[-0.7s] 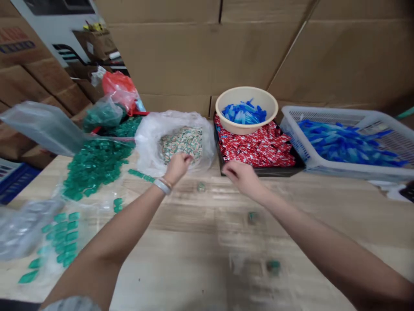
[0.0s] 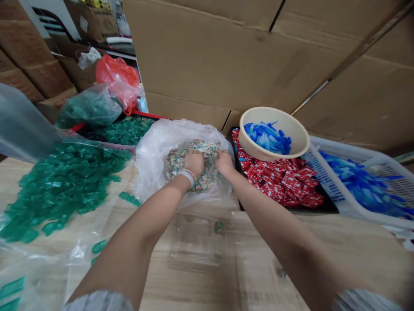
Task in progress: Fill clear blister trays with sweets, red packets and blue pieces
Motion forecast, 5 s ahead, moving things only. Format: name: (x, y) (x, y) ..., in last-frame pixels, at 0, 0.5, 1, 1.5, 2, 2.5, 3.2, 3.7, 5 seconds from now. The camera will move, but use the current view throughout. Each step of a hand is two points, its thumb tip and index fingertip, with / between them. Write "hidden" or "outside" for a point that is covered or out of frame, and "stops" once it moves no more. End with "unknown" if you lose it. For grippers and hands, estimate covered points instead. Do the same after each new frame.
left hand: (204, 162)/(202, 161) (200, 168)/(204, 164) (196, 171)/(200, 163) (197, 171)/(201, 169) (194, 172)/(199, 169) (191, 173)/(195, 170) (192, 177)/(194, 176) (192, 182)/(194, 181) (193, 183)/(196, 183)
right hand: (217, 159)/(212, 155) (209, 169)/(203, 167) (204, 167)/(199, 169) (205, 172)/(201, 170) (206, 168)/(202, 166) (206, 170)/(203, 171) (204, 169)/(201, 168) (198, 166)/(196, 168) (206, 178)/(201, 180)

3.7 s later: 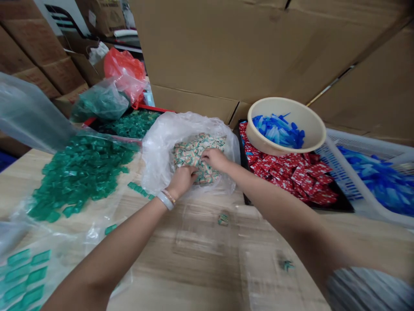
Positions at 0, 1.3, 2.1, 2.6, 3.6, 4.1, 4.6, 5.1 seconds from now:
left hand: (196, 175)/(199, 174) (198, 176)/(201, 175) (193, 178)/(196, 177) (197, 178)/(200, 176) (194, 176)/(197, 176) (194, 180)/(197, 178) (194, 174)/(197, 172) (189, 171)/(191, 170)
right hand: (204, 160)/(201, 161) (211, 171)/(206, 173) (199, 167)/(196, 166) (202, 168)/(196, 166) (201, 168)/(196, 169) (201, 169)/(197, 170) (202, 159)/(198, 158) (200, 161)/(196, 163)

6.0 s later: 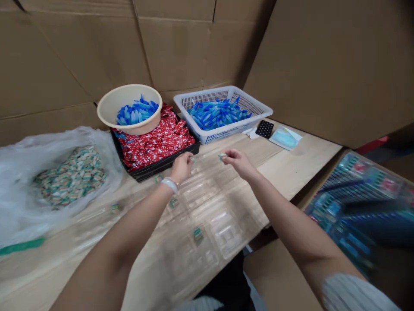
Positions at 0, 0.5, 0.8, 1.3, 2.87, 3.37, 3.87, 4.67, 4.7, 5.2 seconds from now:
green and white wrapped sweet: (191, 159) (195, 166) (194, 164) hidden hidden hidden hidden hidden hidden (187, 166)
green and white wrapped sweet: (222, 156) (220, 175) (210, 178) (211, 180) hidden hidden hidden hidden hidden hidden
left hand: (191, 163)/(193, 160) (197, 164)/(198, 164) (192, 164)/(195, 162) (196, 169)/(197, 163) (80, 159)/(88, 155) (81, 158)/(88, 155) unknown
right hand: (221, 158)/(222, 156) (221, 179)/(217, 178) (214, 182)/(211, 184) (215, 180)/(213, 182) (91, 154)/(91, 155) (93, 154)/(93, 155) (81, 157)/(82, 160) (81, 188)/(77, 188) (82, 189)/(77, 187) (80, 185)/(77, 186)

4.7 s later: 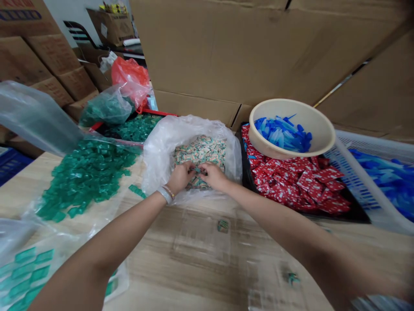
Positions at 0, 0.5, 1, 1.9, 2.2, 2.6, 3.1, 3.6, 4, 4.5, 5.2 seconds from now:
left hand: (194, 171)/(196, 169) (190, 173)/(194, 170) (190, 174)/(193, 168) (189, 169)/(192, 169) (192, 172)/(193, 175) (193, 178)/(194, 177) (201, 171)/(200, 171) (199, 175)/(199, 174) (201, 180)/(203, 176) (203, 181)/(207, 179) (206, 184)/(205, 185)
right hand: (200, 174)/(196, 170) (200, 170)/(197, 168) (197, 173)/(193, 170) (198, 169)/(201, 168) (201, 170)/(205, 167) (198, 175)/(204, 174) (202, 172)/(207, 170) (201, 173)/(204, 168) (209, 173)/(211, 171) (214, 177)/(214, 175) (212, 177)/(216, 177)

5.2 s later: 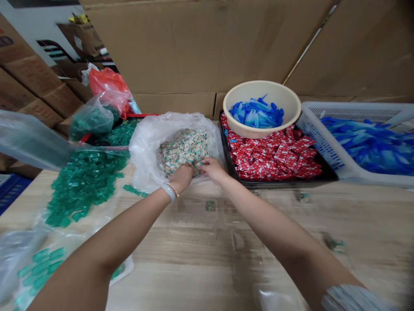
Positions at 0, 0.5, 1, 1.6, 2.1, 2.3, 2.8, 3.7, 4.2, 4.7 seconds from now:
green and white wrapped sweet: hidden hidden hidden (204, 159) (202, 161) (213, 160) (202, 166) outside outside outside
left hand: (192, 173)/(192, 175) (192, 174)/(194, 173) (191, 173)/(194, 172) (194, 169)/(198, 170) (199, 170)/(201, 169) (198, 171)/(201, 170) (200, 170)/(200, 170) outside outside outside
right hand: (196, 166)/(200, 166) (197, 165)/(201, 166) (196, 167)/(201, 164) (204, 160)/(207, 157) (203, 162)/(205, 159) (210, 161)/(212, 158) (200, 169)/(201, 166) outside outside outside

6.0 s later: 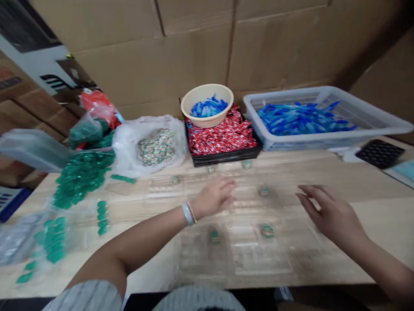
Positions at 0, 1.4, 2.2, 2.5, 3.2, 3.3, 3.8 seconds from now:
left hand: (232, 199)/(235, 188) (165, 143)/(167, 143) (161, 141)/(164, 141) (161, 140)/(163, 140) (160, 143)/(162, 143) (161, 143)/(162, 143) (161, 146)/(162, 143)
right hand: (295, 197)/(290, 191) (171, 143)/(171, 141) (170, 140)/(171, 142) (162, 140)/(164, 139) (159, 143)/(162, 141) (161, 144)/(162, 142) (164, 139)/(164, 139)

